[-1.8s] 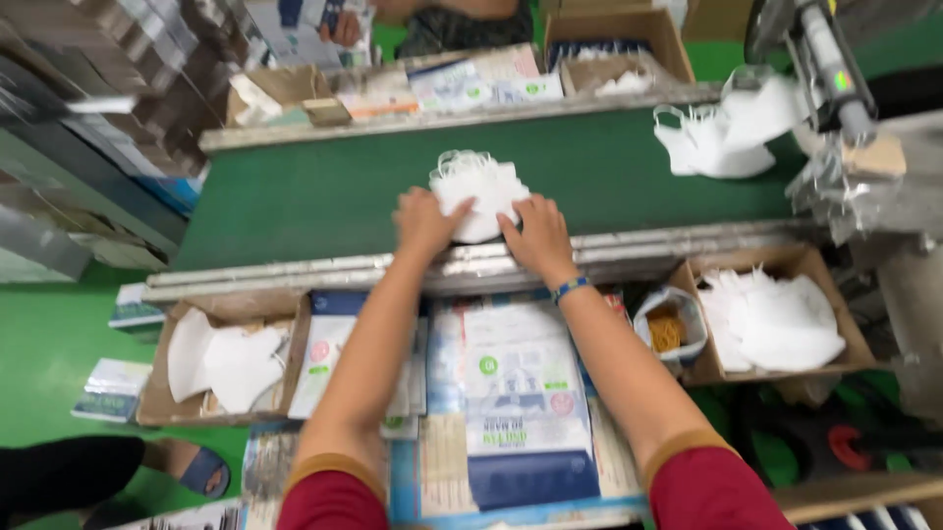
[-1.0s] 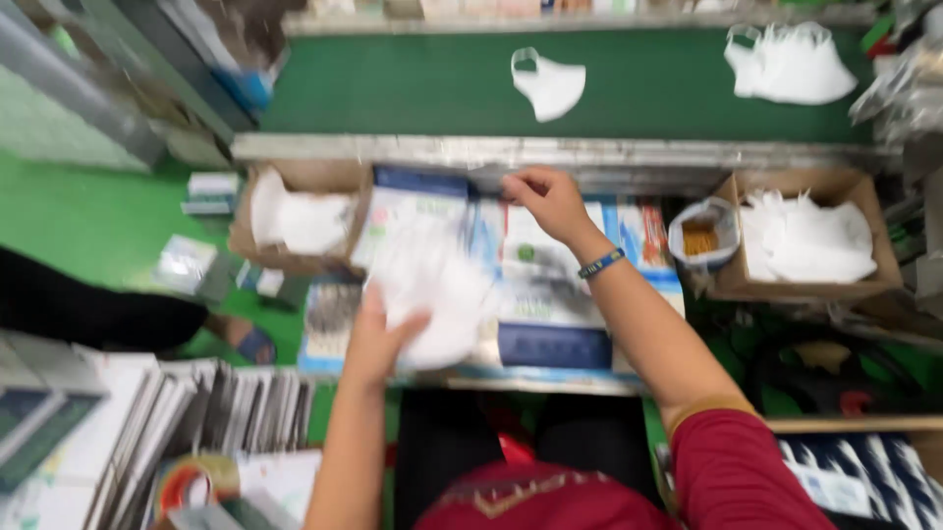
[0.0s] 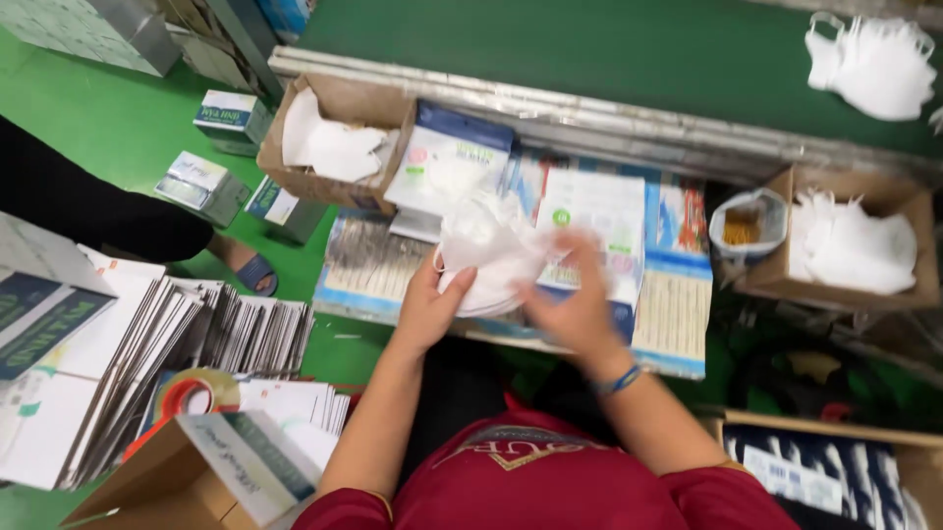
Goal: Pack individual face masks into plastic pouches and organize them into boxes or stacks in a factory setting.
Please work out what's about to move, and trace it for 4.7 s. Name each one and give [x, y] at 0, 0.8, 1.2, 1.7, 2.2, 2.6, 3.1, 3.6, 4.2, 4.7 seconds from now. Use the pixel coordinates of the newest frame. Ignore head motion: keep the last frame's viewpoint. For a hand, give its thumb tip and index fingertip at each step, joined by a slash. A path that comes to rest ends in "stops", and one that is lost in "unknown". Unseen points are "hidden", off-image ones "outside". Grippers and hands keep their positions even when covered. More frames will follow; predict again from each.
stack of white face masks: [491, 258] [445, 318] [484, 284] [551, 363] [597, 379] [583, 381] [558, 294] [584, 294] hidden hidden
white and navy plastic pouch: [592, 258] [592, 258] [592, 258] [588, 266] [592, 269] [594, 269] [625, 287] [598, 302] [591, 413] [594, 389]
left hand: [471, 272]/[466, 239] [437, 303]/[433, 269] [456, 313]/[455, 265] [523, 349]/[534, 306] [563, 374]/[574, 359] [565, 375]/[574, 353] [544, 294]/[554, 276] [551, 316]/[568, 304] [586, 421]/[587, 410] [575, 378]/[568, 363]
right hand: [512, 285]/[539, 247] [442, 313]/[444, 291] [475, 306]/[473, 290] [594, 304]/[599, 302] [595, 298]/[602, 298] [594, 282]/[595, 271] [605, 269]/[595, 261] [553, 326]/[555, 288] [594, 409]/[588, 391] [609, 362]/[612, 357]

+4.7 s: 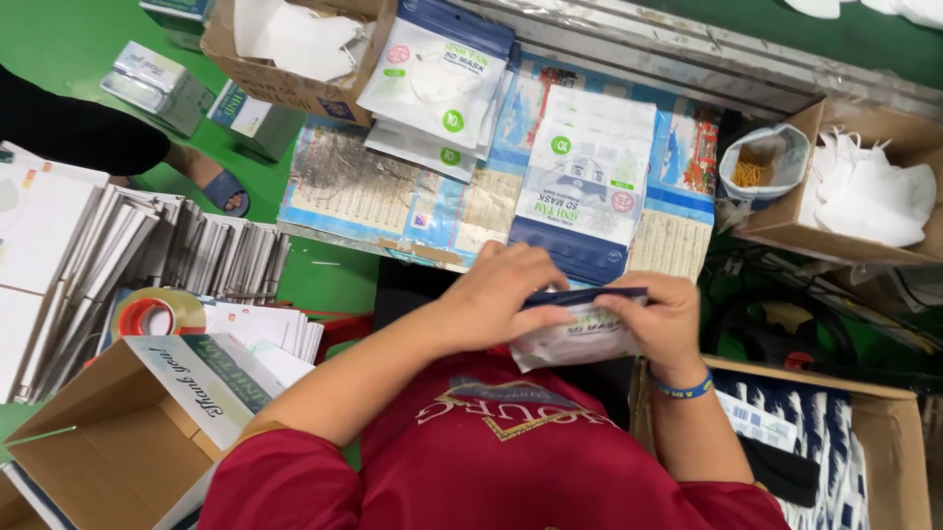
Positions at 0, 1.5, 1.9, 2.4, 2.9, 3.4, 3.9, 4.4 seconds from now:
white and navy plastic pouch: [579, 327] [543, 279] [495, 278] [467, 55] [461, 108] [460, 146] [153, 494] [44, 486]
stack of filled mask pouches: [438, 78] [438, 78] [438, 78] [471, 85] [474, 106] [467, 139] [136, 389] [67, 463]
left hand: [560, 315]/[554, 299] [523, 276]/[518, 254] [465, 245]/[455, 230] [467, 95]/[416, 43] [443, 165]/[367, 38] [448, 179]/[412, 109] [74, 491]/[16, 403] outside
right hand: [598, 300]/[601, 295] [559, 278]/[555, 262] [557, 242]/[558, 243] [499, 65]/[514, 80] [482, 161]/[504, 97] [476, 191]/[474, 144] [455, 324]/[415, 253] [326, 316]/[322, 313]

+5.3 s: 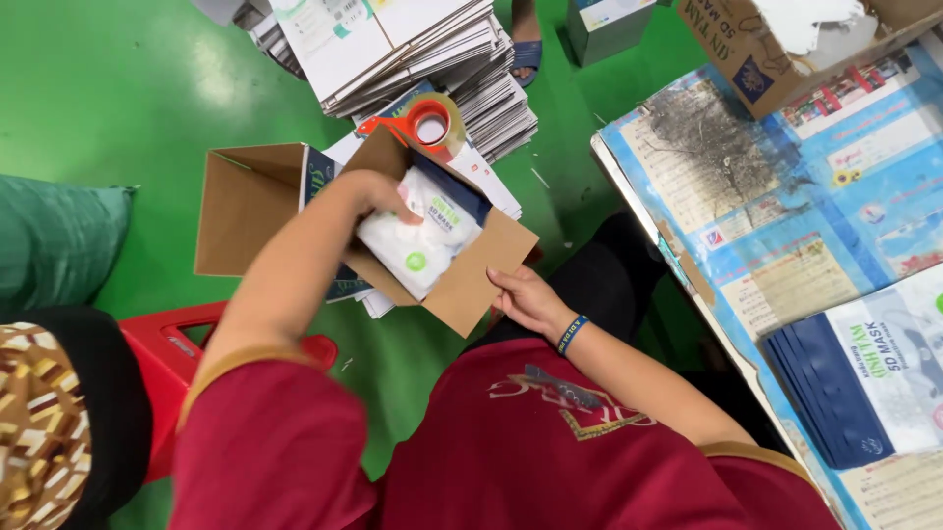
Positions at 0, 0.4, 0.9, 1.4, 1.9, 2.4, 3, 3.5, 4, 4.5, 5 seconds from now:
open printed cardboard box: [420, 228] [420, 219] [415, 227] [414, 202] [405, 214] stops
stack of white face masks: outside outside outside outside outside outside [883, 270] [793, 271] [810, 313] [822, 333] [791, 347]
white and navy plastic pouch: [869, 368] [869, 368] [869, 368] [869, 368] [869, 368] [869, 368] [869, 368] [869, 368] [869, 368] [921, 232] [931, 219]
left hand: [417, 226]/[410, 211] [424, 198]/[410, 163] [493, 246]/[453, 203] [478, 267]/[469, 239] [937, 220]/outside outside [801, 241]/[851, 200] [746, 262]/[793, 219] [738, 281]/[764, 260] [788, 304]/[842, 259] [780, 332]/[809, 310]
right hand: [494, 270]/[480, 265] [484, 276]/[479, 280] [484, 295]/[488, 308] [659, 344]/[642, 332] outside outside [830, 279]/[884, 226] [744, 272]/[784, 244] [774, 306]/[791, 280] [866, 295]/[879, 300] [902, 257]/[909, 239]

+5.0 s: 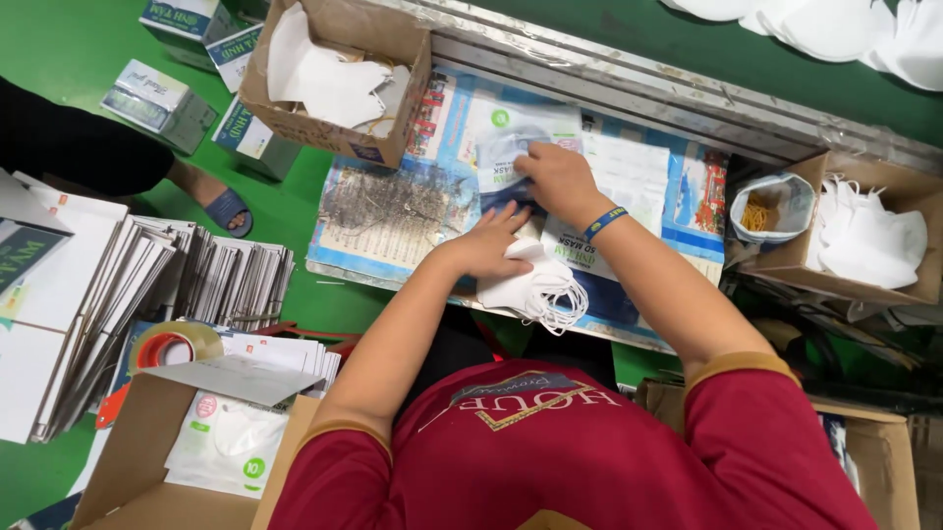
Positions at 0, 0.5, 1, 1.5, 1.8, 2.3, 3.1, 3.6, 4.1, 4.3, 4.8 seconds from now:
stack of white face masks: [528, 284] [484, 213] [511, 228] hidden hidden hidden hidden hidden hidden hidden hidden
white and navy plastic pouch: [523, 152] [544, 144] [511, 219] [567, 348] [552, 334] [560, 326] [570, 282] [442, 164] stops
stack of white face masks: [818, 25] [818, 25] [818, 25] [818, 25] [818, 25] [818, 25] [818, 25] [818, 25] [818, 25] [818, 25] outside
left hand: [526, 271]/[529, 241] [473, 201]/[474, 191] [489, 244]/[508, 223] [539, 360]/[532, 358] [536, 306]/[530, 260] [538, 310]/[526, 296] [501, 245]/[482, 217] [490, 209]/[484, 172] [593, 70]/[579, 17] outside [706, 0]/outside
right hand: [530, 183]/[523, 172] [519, 191]/[514, 166] [488, 312]/[487, 294] [549, 350]/[545, 326] [559, 289]/[556, 281] [590, 279]/[588, 272] [611, 229]/[616, 196] outside/[539, 407] [931, 466]/[834, 356] [849, 273]/[828, 214] [687, 41]/[728, 8]

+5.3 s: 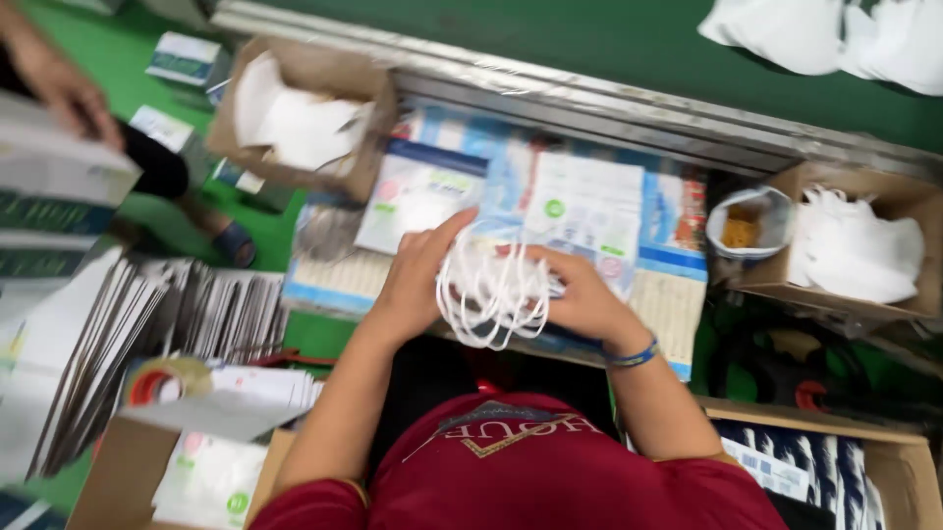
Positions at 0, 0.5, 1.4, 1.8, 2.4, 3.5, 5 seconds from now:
stack of white face masks: [494, 287] [454, 291] [566, 378] [562, 383] [560, 384] [550, 278] hidden
white and navy plastic pouch: [582, 236] [582, 236] [581, 264] [585, 264] [575, 266] [596, 252] [531, 344]
left hand: [476, 278]/[474, 203] [447, 293]/[441, 252] [546, 375]/[553, 334] [542, 376]/[552, 352] [543, 375]/[548, 349] [526, 285]/[535, 271] [506, 293]/[508, 289]
right hand: [514, 295]/[504, 251] [456, 299]/[458, 269] [580, 305]/[585, 296] [585, 295]/[592, 292] [574, 274]/[569, 247] [540, 318]/[537, 279] [589, 321]/[586, 322]

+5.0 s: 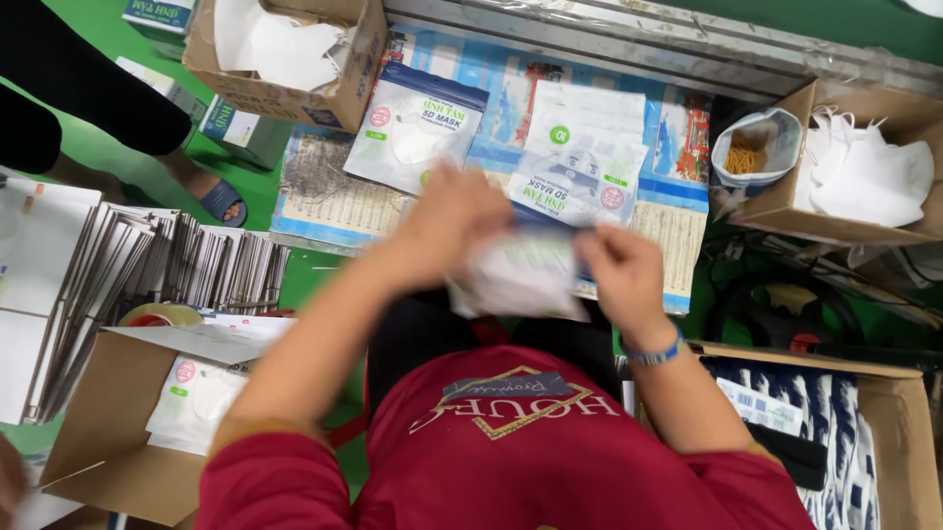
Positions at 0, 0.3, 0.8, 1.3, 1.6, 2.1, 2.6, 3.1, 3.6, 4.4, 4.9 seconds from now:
white and navy plastic pouch: [523, 269] [437, 160] [434, 120] [448, 111] stops
stack of white face masks: outside outside outside outside outside outside [437, 230] [441, 223] [436, 213] [539, 295] [556, 315]
left hand: [498, 219]/[500, 216] [435, 151]/[451, 89] [455, 180]/[457, 121] [549, 77]/[546, 5] outside [600, 25]/outside [442, 223]/[434, 201] [435, 206]/[424, 175] [427, 199]/[419, 177] [500, 282]/[509, 233] [537, 311]/[544, 298]
right hand: [583, 247]/[579, 249] [567, 223]/[563, 201] [618, 246]/[639, 223] outside outside [632, 39]/[630, 15] [453, 221]/[449, 196] [456, 202]/[467, 184] [464, 200]/[464, 182] [593, 238]/[591, 220] [572, 208]/[570, 191]

